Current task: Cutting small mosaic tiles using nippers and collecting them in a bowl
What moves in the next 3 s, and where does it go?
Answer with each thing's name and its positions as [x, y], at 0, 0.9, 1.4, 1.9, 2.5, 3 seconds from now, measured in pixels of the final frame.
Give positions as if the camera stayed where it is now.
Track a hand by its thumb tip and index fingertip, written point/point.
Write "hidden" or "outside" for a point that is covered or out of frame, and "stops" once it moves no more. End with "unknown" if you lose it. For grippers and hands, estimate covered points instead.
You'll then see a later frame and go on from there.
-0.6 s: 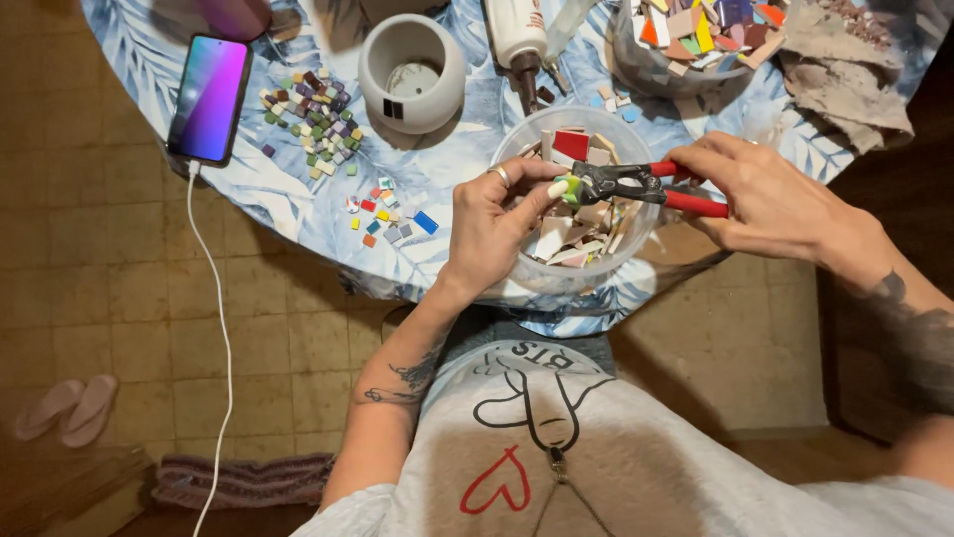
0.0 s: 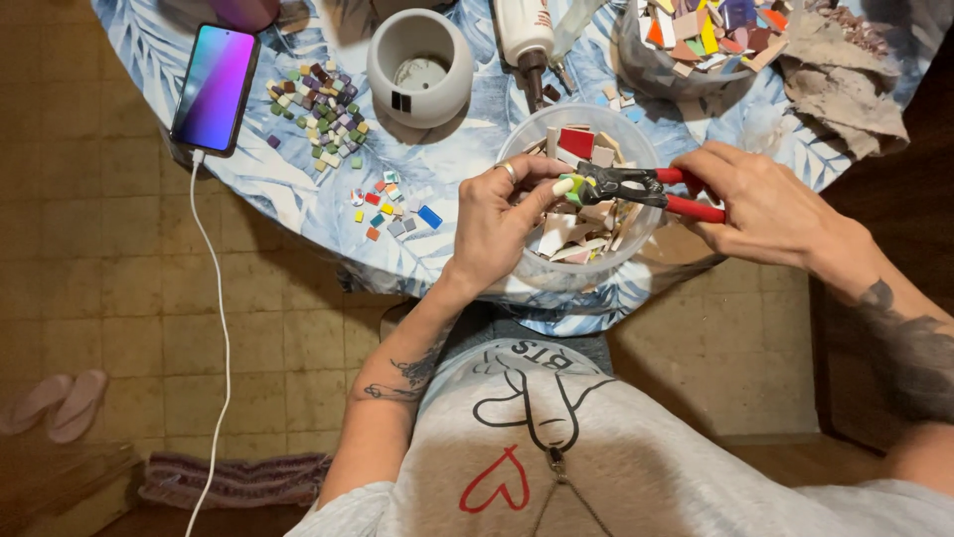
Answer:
left hand: [560, 185]/[567, 170] [556, 186]/[567, 173] [561, 182]/[552, 171] [572, 177]/[591, 160] [580, 178]/[588, 167] [583, 182]/[571, 193]
right hand: [689, 216]/[675, 178] [684, 207]/[686, 203] [688, 213]/[670, 178] [683, 219]/[675, 180] [684, 219]/[672, 179] [683, 219]/[674, 194]

